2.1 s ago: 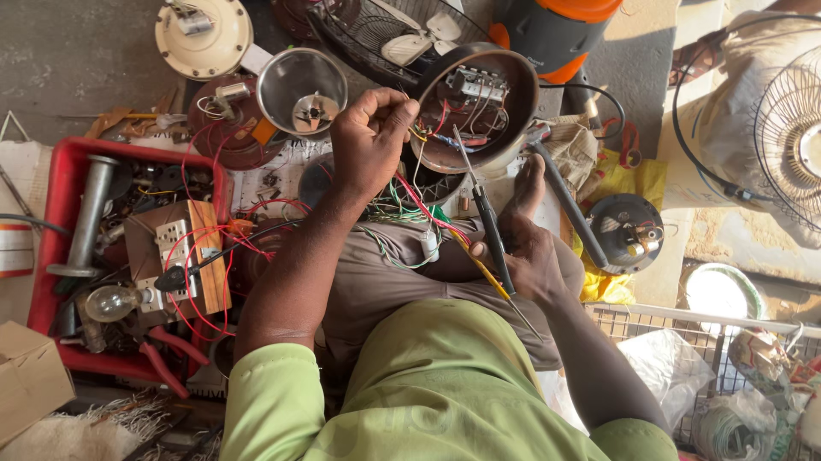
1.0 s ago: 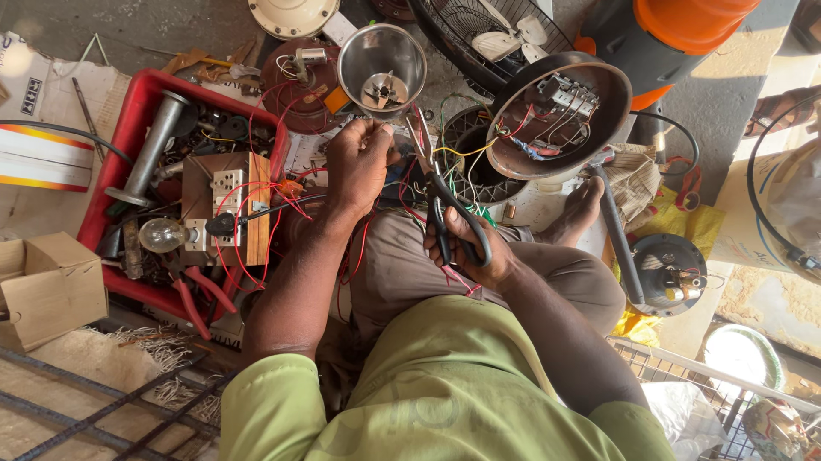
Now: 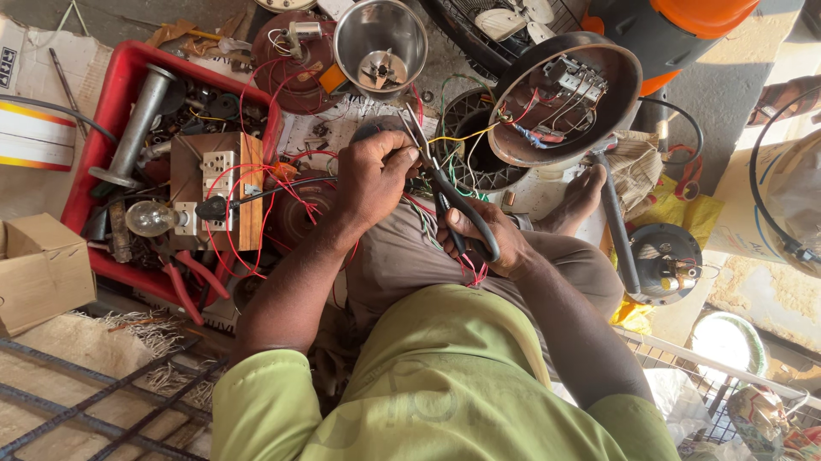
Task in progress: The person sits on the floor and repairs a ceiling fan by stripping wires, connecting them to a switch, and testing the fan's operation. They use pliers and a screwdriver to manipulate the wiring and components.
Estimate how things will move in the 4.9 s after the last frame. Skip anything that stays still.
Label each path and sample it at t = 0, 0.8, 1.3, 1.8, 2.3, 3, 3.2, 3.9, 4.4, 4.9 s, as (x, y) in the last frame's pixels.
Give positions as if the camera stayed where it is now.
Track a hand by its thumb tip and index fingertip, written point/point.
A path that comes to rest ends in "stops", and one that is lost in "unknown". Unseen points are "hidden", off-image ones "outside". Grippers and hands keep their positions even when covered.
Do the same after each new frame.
black-handled scissors: (441, 183) (433, 209) (630, 238) (614, 226) (566, 178) (555, 167) (555, 166) (561, 189) (607, 183) (547, 166)
thin yellow wire: (459, 137) (497, 150) (497, 150) hidden hidden hidden hidden (551, 147) (562, 120) (546, 118)
left hand: (413, 148)/(417, 153) (354, 118)/(358, 114) (382, 133)/(397, 131) (534, 139)/(547, 124) (559, 123)/(561, 122) (557, 134)/(563, 131) (555, 135)/(559, 133) (556, 190)/(557, 141) (556, 127)/(563, 111) (543, 122)/(546, 124)
right hand: (452, 212)/(444, 221) (439, 254)/(443, 251) (645, 307)/(588, 260) (592, 265)/(589, 250) (529, 231)/(562, 224) (524, 214)/(553, 210) (526, 213)/(547, 211) (559, 221)/(557, 222) (580, 222)/(575, 216) (526, 214)/(550, 205)

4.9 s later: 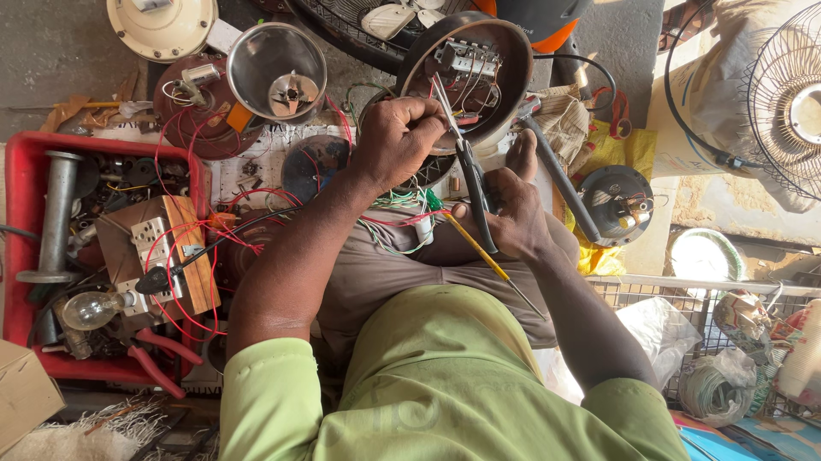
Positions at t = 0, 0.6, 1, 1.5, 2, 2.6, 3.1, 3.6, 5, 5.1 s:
black-handled scissors: (466, 156) (481, 157) (615, 126) (533, 160) (520, 156) (534, 163) (463, 143) (452, 140) (459, 165) (459, 165)
thin yellow wire: (440, 116) (423, 119) (412, 121) (434, 87) (435, 87) (454, 104) hidden hidden (401, 113) (405, 132)
left hand: (442, 119)/(446, 119) (478, 177)/(466, 135) (454, 132)/(413, 143) (433, 108)/(437, 93) (430, 104)/(438, 100) (444, 113)/(451, 119) (423, 99)/(429, 119) (422, 102)/(429, 116) (413, 121)/(411, 108) (399, 145)/(388, 127)
right hand: (458, 209)/(482, 192) (483, 207)/(491, 198) (620, 148)/(577, 154) (530, 195)/(551, 204) (532, 183)/(539, 171) (537, 220)/(535, 205) (488, 201)/(468, 185) (466, 199)/(464, 178) (488, 186)/(486, 180) (457, 195)/(453, 190)

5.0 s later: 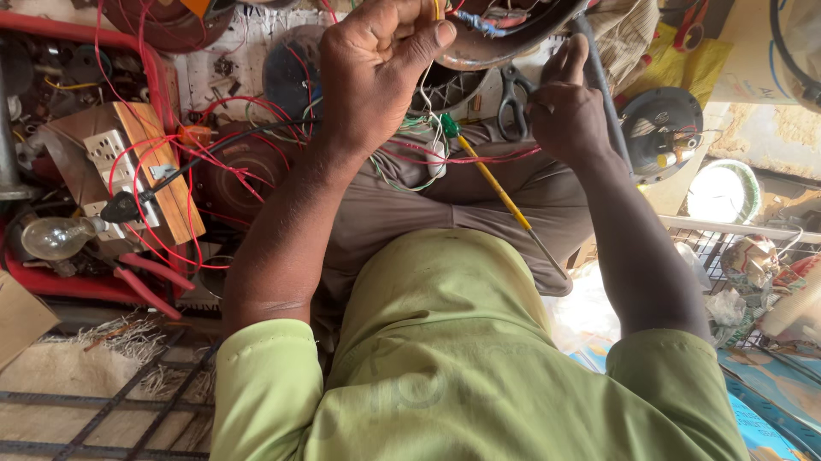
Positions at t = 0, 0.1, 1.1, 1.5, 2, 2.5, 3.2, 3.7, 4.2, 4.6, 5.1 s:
thin yellow wire: (436, 10) (439, 43) (439, 43) (440, 71) (452, 83) (418, 78) (429, 49) (451, 63) (443, 76) (433, 76) (432, 73)
white cylindrical capacitor with leads: (437, 159) (437, 159) (436, 226) (397, 215) (405, 206) (462, 206) hidden hidden hidden hidden hidden
left hand: (446, 25)/(445, 5) (423, 60)/(411, 31) (464, 187)/(463, 166) (417, 163)/(412, 150) (433, 161)/(429, 153) (446, 179)/(448, 180) (437, 171)/(437, 170) (447, 180)/(445, 173) (445, 134)/(450, 123) (450, 130)/(454, 119) (457, 129)/(466, 122)
right hand: (519, 120)/(518, 111) (482, 128)/(477, 120) (448, 205)/(448, 198) (447, 107)/(455, 92) (481, 126)/(476, 123) (449, 126)/(441, 118) (458, 89)/(455, 64) (483, 109)/(471, 105) (473, 128)/(467, 122) (467, 139)/(466, 125) (476, 135)/(471, 126)

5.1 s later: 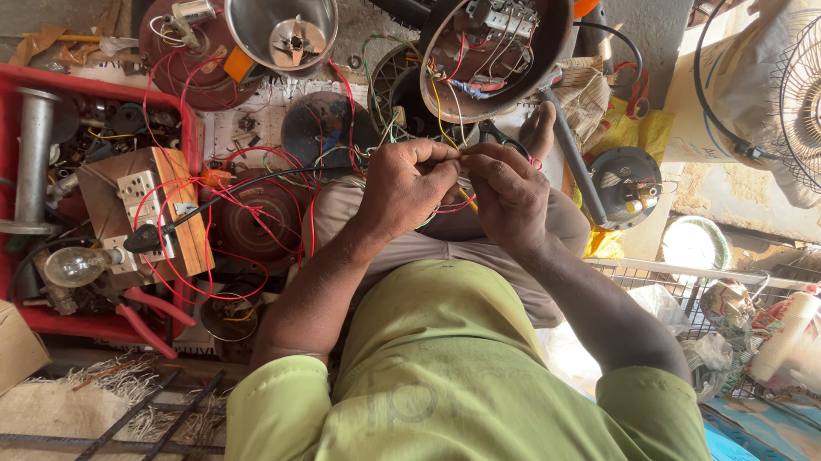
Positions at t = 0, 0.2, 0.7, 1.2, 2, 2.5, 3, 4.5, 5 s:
thin yellow wire: (440, 115) (438, 118) (442, 115) (445, 120) (447, 122) (444, 116) (451, 101) (510, 91) (514, 78)
white cylindrical capacitor with leads: hidden hidden hidden hidden hidden (460, 172) (438, 162) hidden hidden
left hand: (454, 166)/(461, 160) (453, 166)/(459, 163) (451, 165)/(458, 159) (454, 166)/(461, 160) (455, 168)/(460, 163) (464, 167)/(468, 142) (457, 147)/(462, 134) (510, 93)/(515, 84) (510, 88)/(518, 87)
right hand: (470, 170)/(466, 162) (472, 163)/(475, 157) (477, 163)/(477, 153) (466, 171)/(466, 175) (466, 179)/(465, 180) (473, 152)/(469, 160) (506, 95)/(490, 110) (525, 103)/(529, 93) (521, 89)/(546, 80)

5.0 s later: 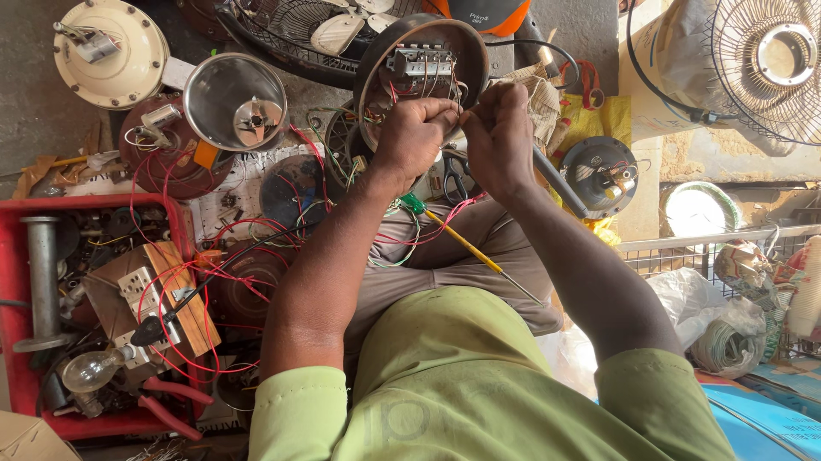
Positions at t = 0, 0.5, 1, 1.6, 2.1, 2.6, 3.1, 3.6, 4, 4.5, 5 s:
thin yellow wire: (458, 102) (452, 96) (457, 91) (450, 94) (439, 113) (427, 132) stops
white cylindrical capacitor with leads: hidden hidden (435, 151) (431, 153) (435, 153) (426, 168) stops
black plug with black cord: (148, 332) (148, 332) (148, 332) (148, 332) (148, 332) (148, 332) (148, 332) (169, 350) (205, 293) hidden hidden
yellow plug with green-white cord: (359, 164) (359, 164) (359, 164) (359, 164) (359, 164) (359, 164) (359, 164) (359, 164) (359, 164) (359, 164) (376, 210)
left hand: (455, 114)/(463, 110) (451, 111)/(458, 105) (451, 112)/(456, 103) (447, 114)/(453, 106) (449, 113)/(453, 106) (377, 198)/(368, 176) (50, 372)/(53, 370) (162, 353)/(150, 368) (203, 288)/(200, 288) (385, 223)/(357, 202) (376, 284)/(381, 277)
right hand: (466, 112)/(485, 99) (460, 124)/(459, 111) (480, 109)/(477, 93) (476, 114)/(474, 102) (464, 128)/(466, 111) (467, 107)/(466, 119) (528, 120)/(535, 120) (565, 151)/(554, 169) (561, 155)/(561, 166) (553, 155)/(554, 166) (441, 228)/(427, 206)

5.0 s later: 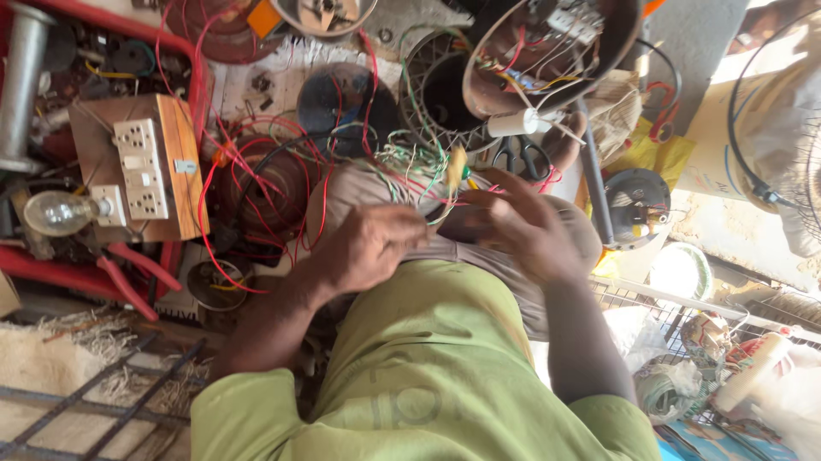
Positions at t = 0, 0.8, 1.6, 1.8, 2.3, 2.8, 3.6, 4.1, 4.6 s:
fan with open brown round base: (552, 49) (552, 49) (552, 49) (552, 49) (552, 49) (552, 49) (562, 68) (564, 59) (576, 56)
yellow plug with green-white cord: (455, 166) outside (141, 156) (137, 155) (150, 154) (151, 149) (151, 131) stops
left hand: (421, 240)/(429, 236) outside (137, 151)/(121, 141) (130, 148)/(103, 132) (136, 145)/(104, 129) (120, 146)/(41, 131) (588, 5)/(560, 9) outside outside
right hand: (503, 215)/(492, 185) (696, 154)/(689, 140) (611, 200)/(610, 199) (609, 201)/(608, 200) (607, 200)/(605, 198) (605, 200)/(604, 196) (607, 202)/(605, 196) (591, 194)/(589, 189) (501, 223)/(505, 215)

